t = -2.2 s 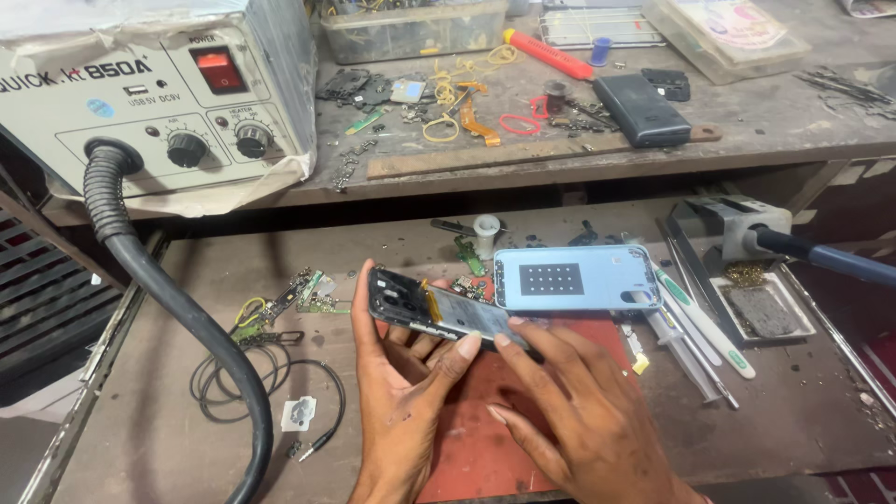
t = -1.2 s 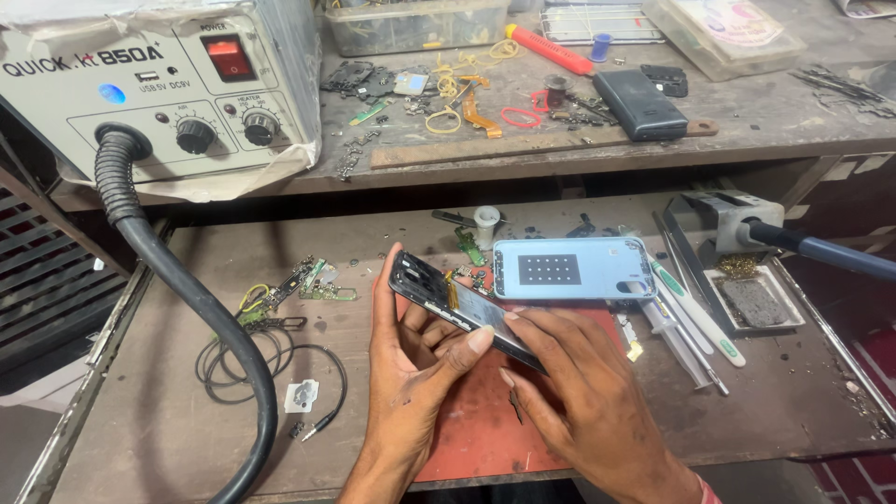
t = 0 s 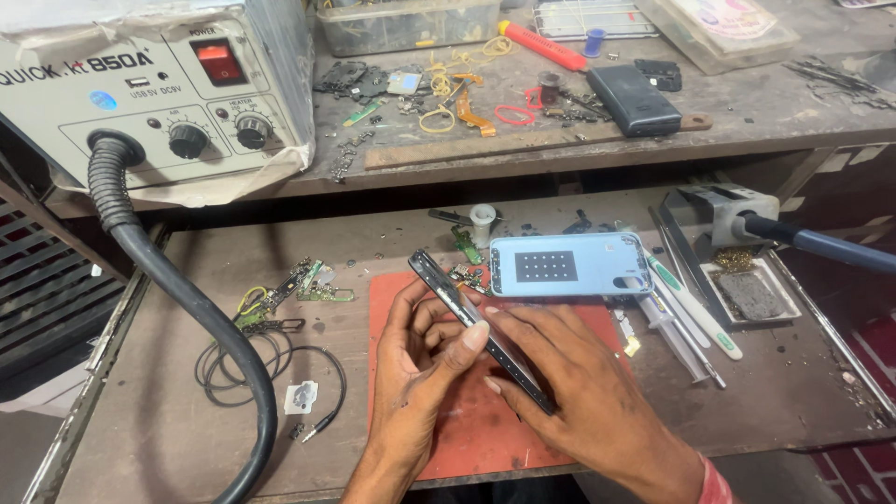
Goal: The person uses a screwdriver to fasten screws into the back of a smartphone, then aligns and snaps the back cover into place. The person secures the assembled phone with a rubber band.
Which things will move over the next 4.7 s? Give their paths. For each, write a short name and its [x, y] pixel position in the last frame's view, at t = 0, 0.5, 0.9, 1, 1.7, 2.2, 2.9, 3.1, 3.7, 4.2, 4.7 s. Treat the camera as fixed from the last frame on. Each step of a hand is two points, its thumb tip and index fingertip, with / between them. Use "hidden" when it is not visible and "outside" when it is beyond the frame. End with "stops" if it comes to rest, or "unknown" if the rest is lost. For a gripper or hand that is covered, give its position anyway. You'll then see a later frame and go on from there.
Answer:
black smartphone body: [479, 329] [458, 335] [455, 336] [449, 339] [440, 344] [439, 344] [438, 344] [440, 346] [437, 345] [444, 343] [443, 337]
light blue phone back cover: [568, 265] [568, 265] [568, 265] [568, 265] [570, 261] [569, 264] [645, 217] [656, 219] [697, 259] [570, 296] [531, 310]
left hand: [476, 334]/[449, 279] [447, 317]/[446, 281] [441, 317]/[446, 283] [430, 315]/[445, 290] [405, 307]/[452, 320] [403, 310]/[450, 321] [399, 306]/[453, 317] [399, 308]/[454, 320] [401, 308]/[456, 320] [410, 314]/[454, 301] [403, 313]/[446, 279]
right hand: [494, 388]/[490, 309] [517, 456]/[507, 321] [524, 455]/[510, 324] [535, 401]/[537, 294] [592, 306]/[590, 207] [593, 305]/[590, 215] [661, 267]/[733, 156] [678, 265]/[755, 154] [704, 253]/[744, 169] [558, 395]/[577, 279] [522, 385]/[562, 273]

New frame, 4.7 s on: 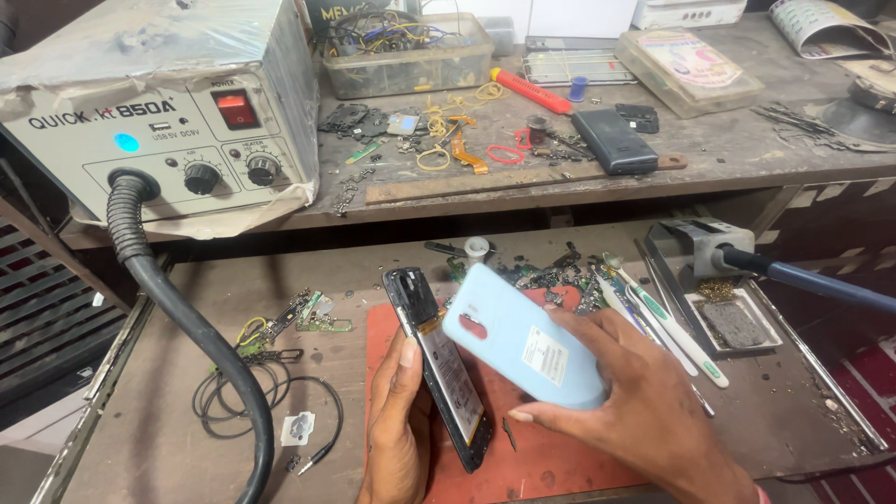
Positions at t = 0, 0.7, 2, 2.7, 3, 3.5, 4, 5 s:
black smartphone body: [441, 367] [440, 361] [464, 367] [465, 366] [465, 367] [446, 356] [474, 335] [492, 350]
light blue phone back cover: [525, 340] [535, 346] [471, 359] [469, 361] [471, 363] [444, 344] [478, 309] [495, 307]
left hand: [403, 344]/[444, 310] [399, 341]/[442, 305] [463, 363]/[443, 302] [461, 359]/[438, 298] [465, 363]/[443, 303] [421, 338]/[400, 301] [435, 334]/[406, 303] [435, 349]/[438, 330]
right hand: [518, 414]/[554, 305] [534, 383]/[535, 295] [464, 425]/[473, 307] [468, 398]/[470, 320] [476, 409]/[475, 331] [475, 415]/[464, 342] [535, 352]/[507, 338] [589, 325]/[547, 311]

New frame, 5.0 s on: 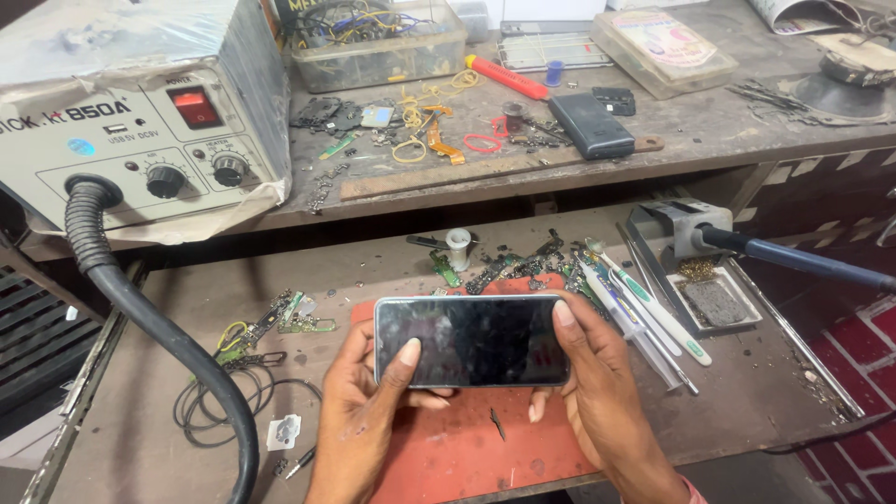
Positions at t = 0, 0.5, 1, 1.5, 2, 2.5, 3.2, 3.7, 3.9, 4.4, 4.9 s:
black smartphone body: [472, 342] [480, 358] [482, 356] [480, 361] [488, 360] [500, 365] [466, 379] [474, 359] [489, 362] [496, 364] [509, 377]
light blue phone back cover: [472, 298] [477, 315] [481, 315] [480, 343] [488, 346] [499, 355] [465, 367] [474, 348] [488, 352] [496, 354] [510, 367]
left hand: [413, 344]/[417, 325] [422, 326]/[438, 344] [423, 326]/[439, 338] [452, 368]/[456, 345] [457, 368]/[457, 348] [428, 382]/[427, 364] [446, 387]/[449, 363] [454, 371]/[448, 338] [477, 369]/[474, 337] [490, 371]/[487, 338] [490, 380]/[498, 345]
right hand: [567, 311]/[526, 299] [573, 304]/[538, 317] [575, 306]/[539, 312] [538, 343]/[525, 338] [545, 348]/[535, 336] [569, 357]/[558, 344] [491, 385]/[490, 352] [525, 364]/[524, 327] [528, 370]/[518, 324] [532, 360]/[528, 340] [525, 395]/[528, 353]

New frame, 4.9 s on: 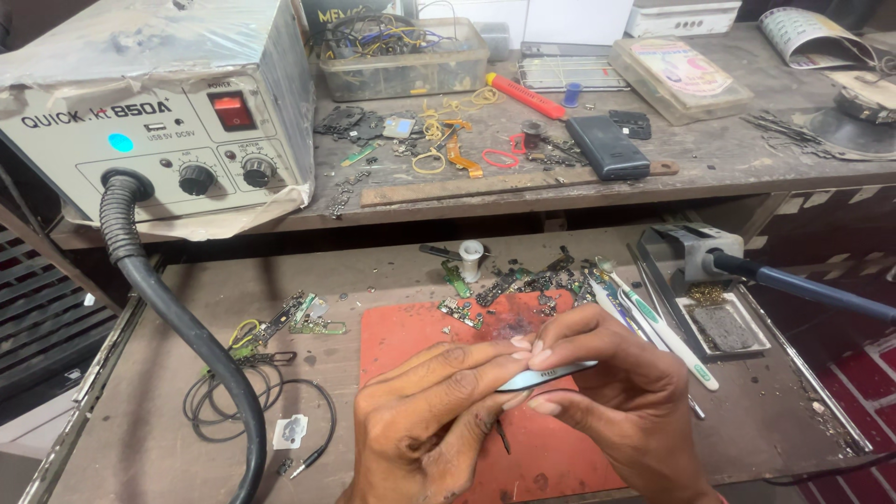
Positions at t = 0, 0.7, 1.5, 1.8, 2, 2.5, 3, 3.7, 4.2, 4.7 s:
black smartphone body: [525, 388] [531, 417] [532, 401] [525, 403] [520, 401] [512, 414] [494, 401] [470, 398] [471, 408] [479, 418]
light blue phone back cover: [526, 378] [527, 396] [526, 385] [522, 389] [517, 387] [511, 401] [494, 394] [470, 391] [474, 401] [481, 410]
left hand: [507, 389]/[518, 355] [505, 428]/[503, 390] [487, 416]/[508, 385] [506, 409]/[494, 384] [479, 410]/[472, 377] [496, 421]/[496, 396] [473, 408]/[471, 389] [458, 405]/[459, 385] [455, 412]/[453, 398] [471, 429]/[473, 397]
right hand: [539, 406]/[544, 366] [518, 447]/[532, 388] [543, 421]/[542, 389] [542, 413]/[557, 391] [555, 410]/[570, 394] [533, 422]/[533, 398] [530, 406]/[529, 385] [502, 400]/[505, 380] [511, 407]/[507, 387] [523, 416]/[516, 387]

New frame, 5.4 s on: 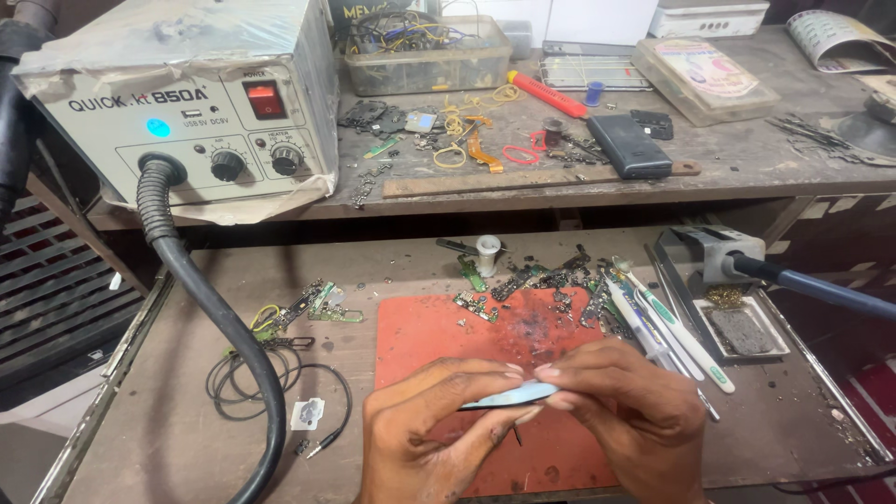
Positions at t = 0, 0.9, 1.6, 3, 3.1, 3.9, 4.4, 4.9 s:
black smartphone body: [511, 405] [555, 417] [562, 419] [589, 418] [583, 407] [582, 417] [581, 414] [576, 425]
light blue phone back cover: [517, 395] [558, 400] [565, 405] [586, 411] [580, 400] [576, 408] [577, 400] [572, 418]
left hand: [507, 413]/[511, 379] [558, 432]/[556, 400] [563, 439]/[560, 409] [577, 424]/[569, 393] [572, 423]/[565, 389] [574, 442]/[566, 415] [554, 430]/[554, 394] [564, 437]/[553, 407]
right hand: [553, 396]/[554, 372] [592, 425]/[585, 406] [588, 428]/[587, 401] [599, 429]/[603, 402] [601, 417]/[601, 393] [593, 433]/[593, 410] [602, 426]/[593, 396] [590, 430]/[583, 408]

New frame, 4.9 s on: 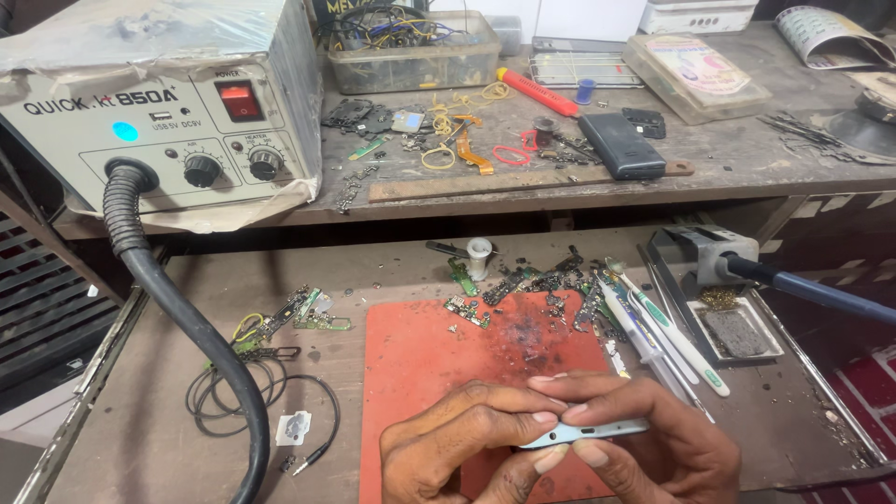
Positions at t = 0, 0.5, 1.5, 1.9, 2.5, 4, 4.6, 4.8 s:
black smartphone body: [571, 437] [548, 370] [571, 348] [564, 371] [576, 362] [543, 393] [585, 341] [590, 340]
light blue phone back cover: [567, 430] [548, 355] [557, 328] [564, 364] [573, 345] [546, 386] [587, 268] [596, 263]
left hand: [560, 452]/[548, 421] [534, 386]/[531, 354] [509, 390]/[507, 356] [482, 396]/[484, 372] [500, 398]/[489, 373] [525, 404]/[539, 366] [553, 291]/[556, 280] [541, 233]/[542, 240]
right hand: [586, 440]/[578, 418] [620, 358]/[568, 334] [599, 340]/[599, 308] [633, 368]/[629, 341] [661, 330]/[639, 328] [556, 397]/[554, 351] [562, 363]/[560, 339] [570, 359]/[569, 331]

